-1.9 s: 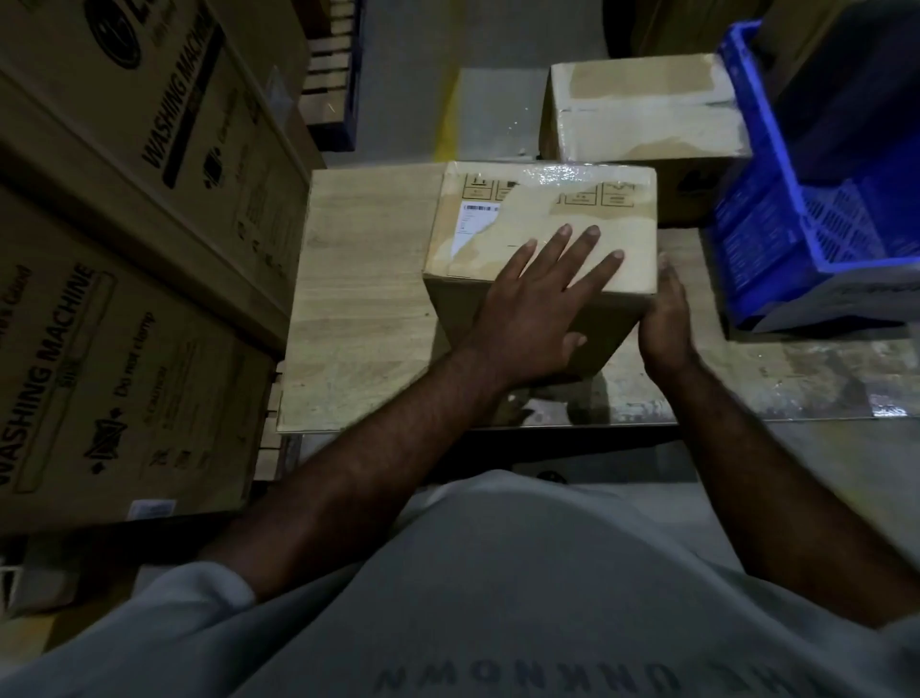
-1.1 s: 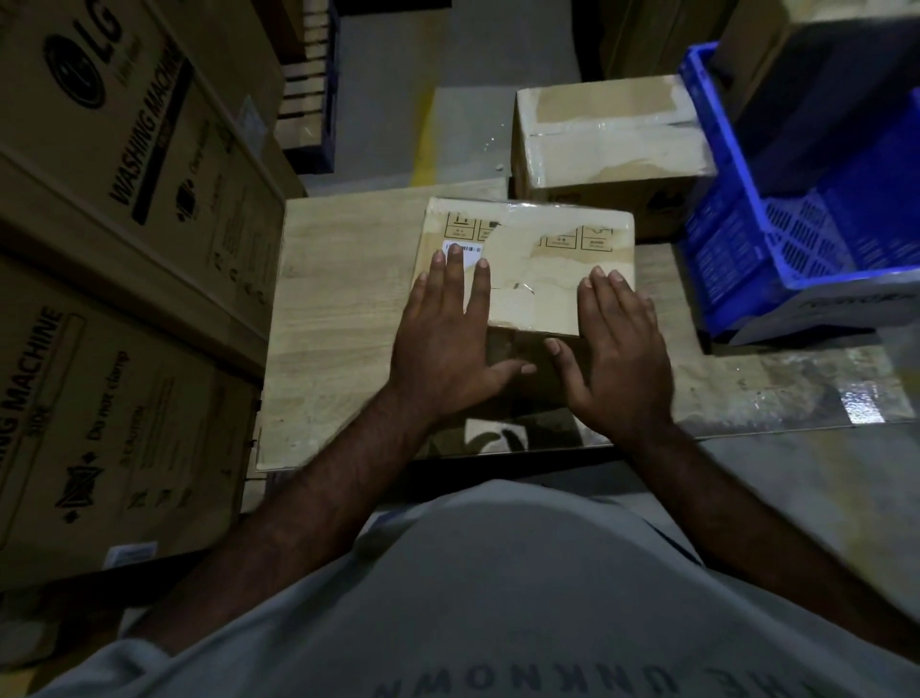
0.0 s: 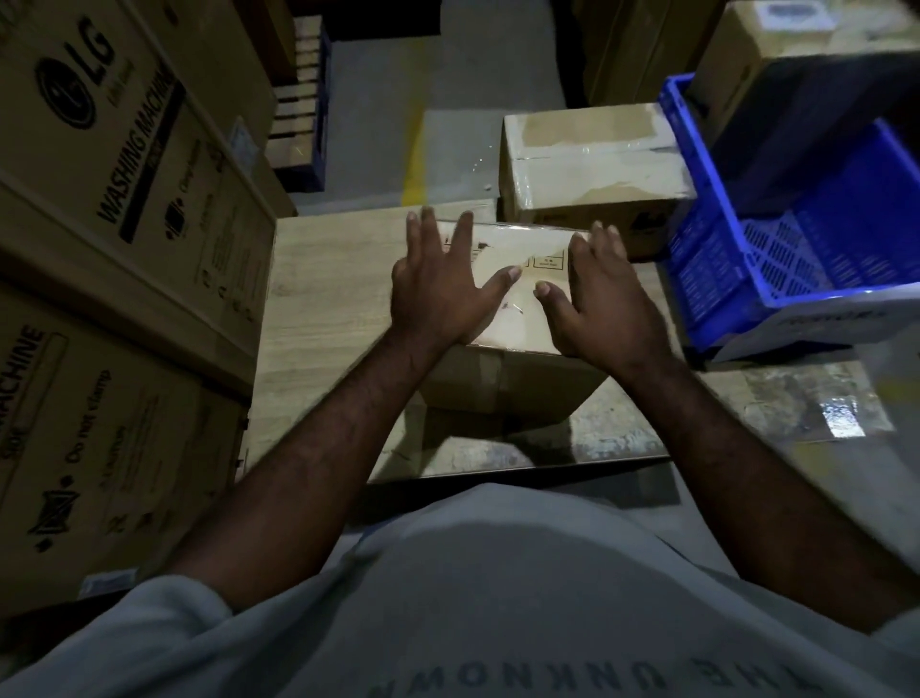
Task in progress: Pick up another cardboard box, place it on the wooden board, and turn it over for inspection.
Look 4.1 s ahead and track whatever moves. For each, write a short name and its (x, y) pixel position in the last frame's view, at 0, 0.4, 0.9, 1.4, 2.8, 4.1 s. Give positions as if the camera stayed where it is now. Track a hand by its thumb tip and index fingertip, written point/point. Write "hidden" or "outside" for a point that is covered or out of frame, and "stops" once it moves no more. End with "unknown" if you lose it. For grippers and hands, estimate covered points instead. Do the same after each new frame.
cardboard box with torn label and peeled white patches: (517, 314) (506, 315) (454, 323) (462, 314) (475, 316) (600, 76)
left hand: (509, 267)/(462, 214) (452, 262)/(430, 253) (333, 295)/(336, 335) (518, 421)/(495, 413) (431, 323)/(396, 292) (569, 83)/(530, 60)
right hand: (545, 282)/(584, 232) (564, 290)/(589, 265) (511, 331)/(533, 268) (553, 331)/(563, 279) (533, 360)/(551, 325) (724, 73)/(722, 37)

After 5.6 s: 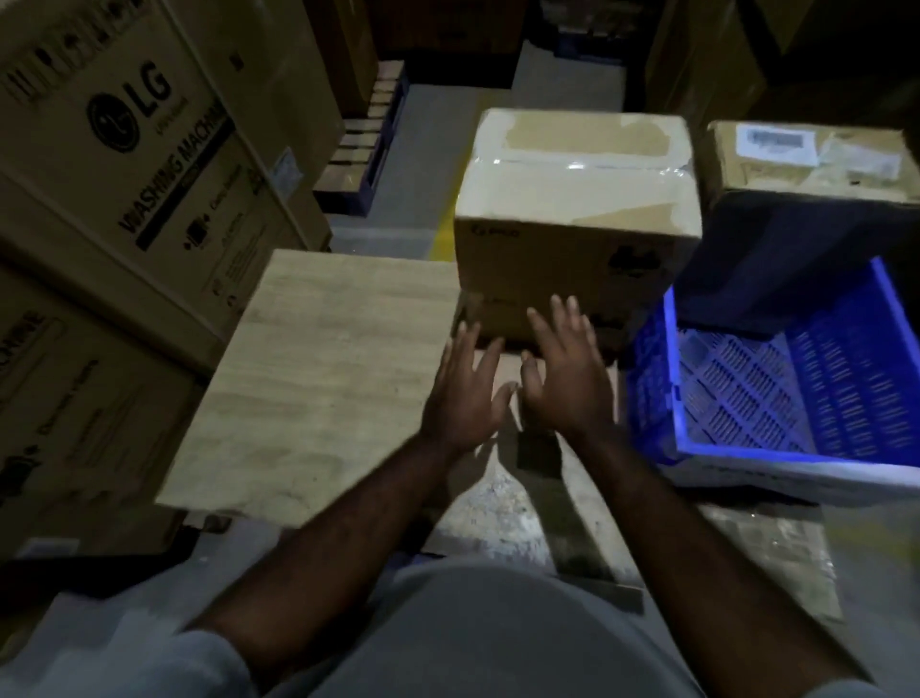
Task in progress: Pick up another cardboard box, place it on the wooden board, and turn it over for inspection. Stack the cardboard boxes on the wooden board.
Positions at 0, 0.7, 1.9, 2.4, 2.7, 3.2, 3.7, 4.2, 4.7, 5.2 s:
left hand: (508, 383)/(494, 344) (370, 565)/(355, 517) outside outside outside outside outside outside outside outside
right hand: (530, 356)/(536, 311) (414, 549)/(421, 508) outside outside outside outside outside outside outside outside

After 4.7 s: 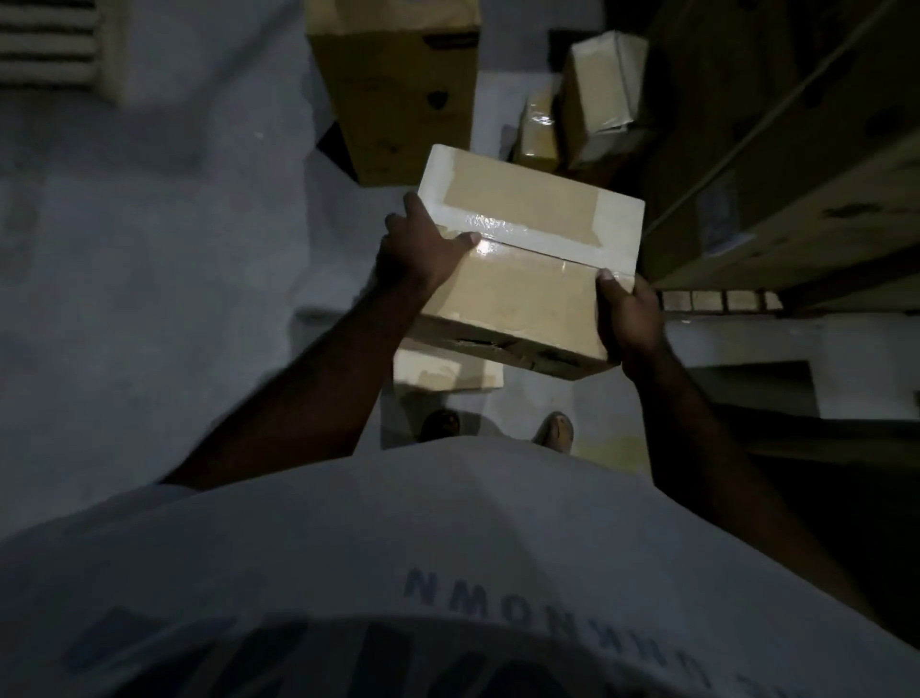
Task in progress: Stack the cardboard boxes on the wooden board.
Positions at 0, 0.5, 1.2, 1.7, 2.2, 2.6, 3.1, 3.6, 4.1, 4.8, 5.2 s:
brown PICO cardboard box with barcode labels: (525, 262) (710, 341) outside outside outside outside outside outside outside stops
left hand: (479, 232)/(413, 201) (683, 299)/(642, 231) outside outside outside outside outside outside outside outside outside
right hand: (602, 270)/(600, 268) (795, 387)/(781, 379) outside outside outside outside outside outside outside outside outside

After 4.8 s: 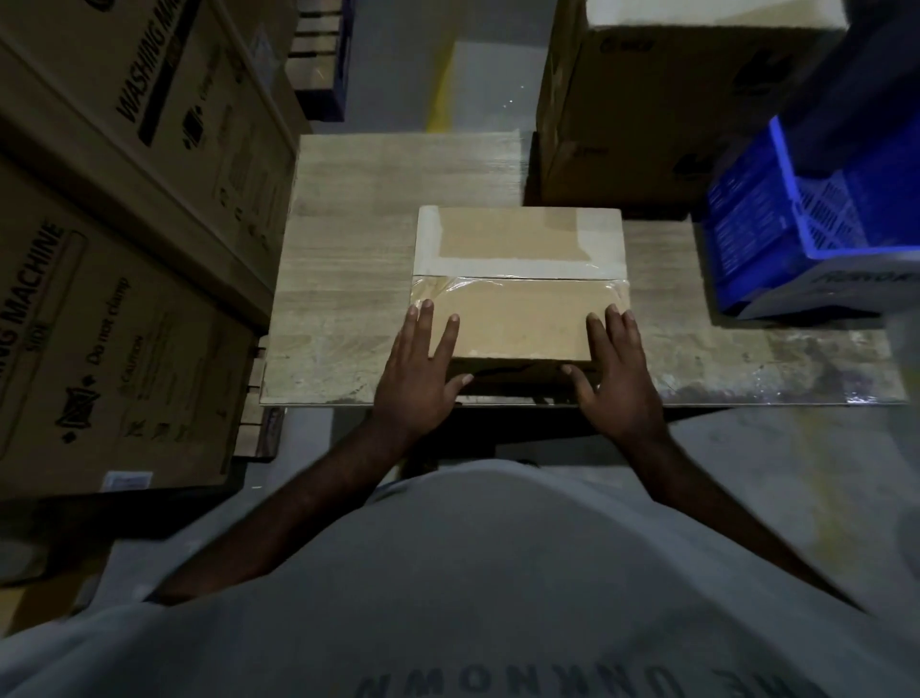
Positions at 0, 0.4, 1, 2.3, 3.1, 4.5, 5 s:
brown PICO cardboard box with barcode labels: (519, 295) (519, 293) (520, 293) (523, 263) (522, 264) (499, 285) (501, 285)
left hand: (470, 375)/(450, 317) (459, 349)/(452, 317) (449, 279)/(410, 262) (433, 317)/(412, 296) (433, 208)/(390, 188) (414, 326)/(383, 308) (428, 289)/(420, 306)
right hand: (572, 366)/(598, 318) (585, 353)/(602, 316) (599, 266)/(616, 260) (627, 334)/(627, 307) (616, 213)/(630, 205) (590, 315)/(607, 297) (571, 251)/(596, 217)

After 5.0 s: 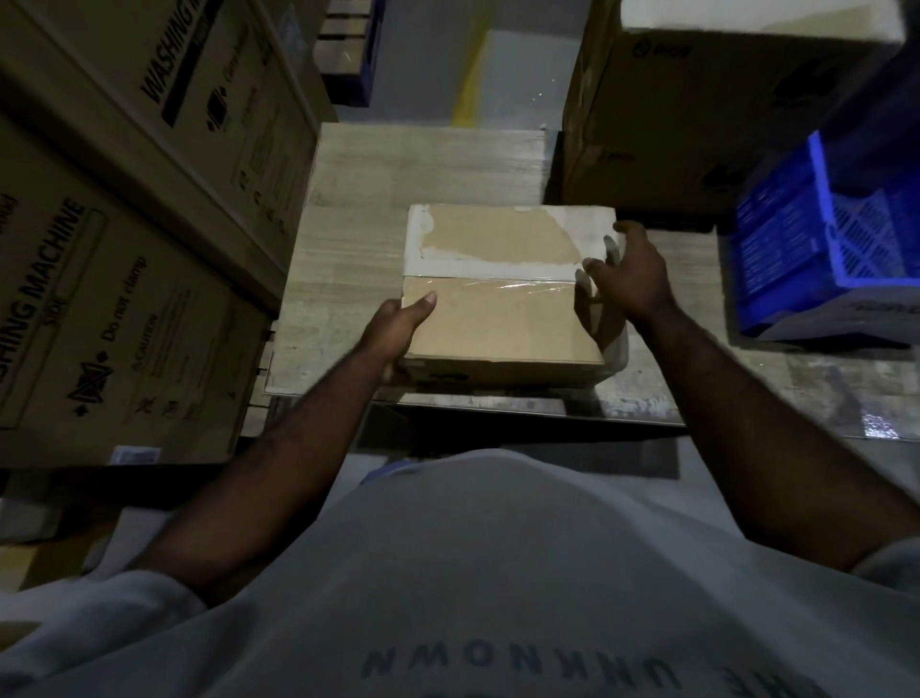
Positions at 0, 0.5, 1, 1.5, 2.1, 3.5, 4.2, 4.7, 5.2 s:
brown PICO cardboard box with barcode labels: (512, 292) (510, 293) (507, 291) (509, 300) (483, 211) (511, 235) (547, 232) (579, 207) (543, 219)
left hand: (438, 292)/(429, 307) (424, 302)/(422, 327) (409, 314)/(434, 341) (396, 317)/(430, 340) (374, 180)/(385, 177) (397, 221)/(419, 232) (448, 270)/(447, 306) (478, 264)/(474, 280) (462, 235)/(426, 227)
right hand: (587, 263)/(616, 228) (538, 247)/(550, 206) (465, 218)/(502, 222) (464, 230)/(511, 246) (563, 216)/(569, 204) (434, 256)/(463, 194) (464, 244)/(511, 168) (585, 183)/(626, 124) (669, 229)/(664, 197)

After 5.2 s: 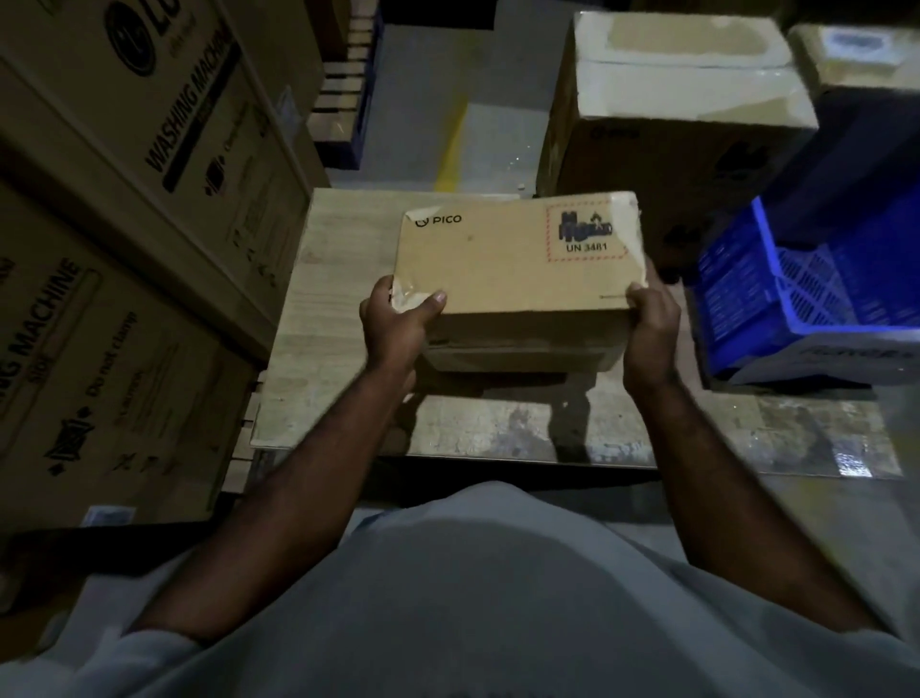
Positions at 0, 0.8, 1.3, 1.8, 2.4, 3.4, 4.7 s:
brown PICO cardboard box with barcode labels: (519, 276) (527, 296) (544, 295) (581, 280) (555, 235) (550, 305) (530, 359)
left hand: (445, 292)/(411, 284) (428, 328)/(439, 353) (434, 331)/(450, 360) (475, 305)/(484, 327) (476, 258)/(446, 257) (471, 315)/(461, 291) (411, 308)/(452, 328)
right hand: (631, 286)/(626, 257) (484, 346)/(506, 268) (513, 333)/(531, 274) (566, 316)/(595, 247) (638, 243)/(658, 220) (653, 325)/(642, 301) (609, 319)/(613, 301)

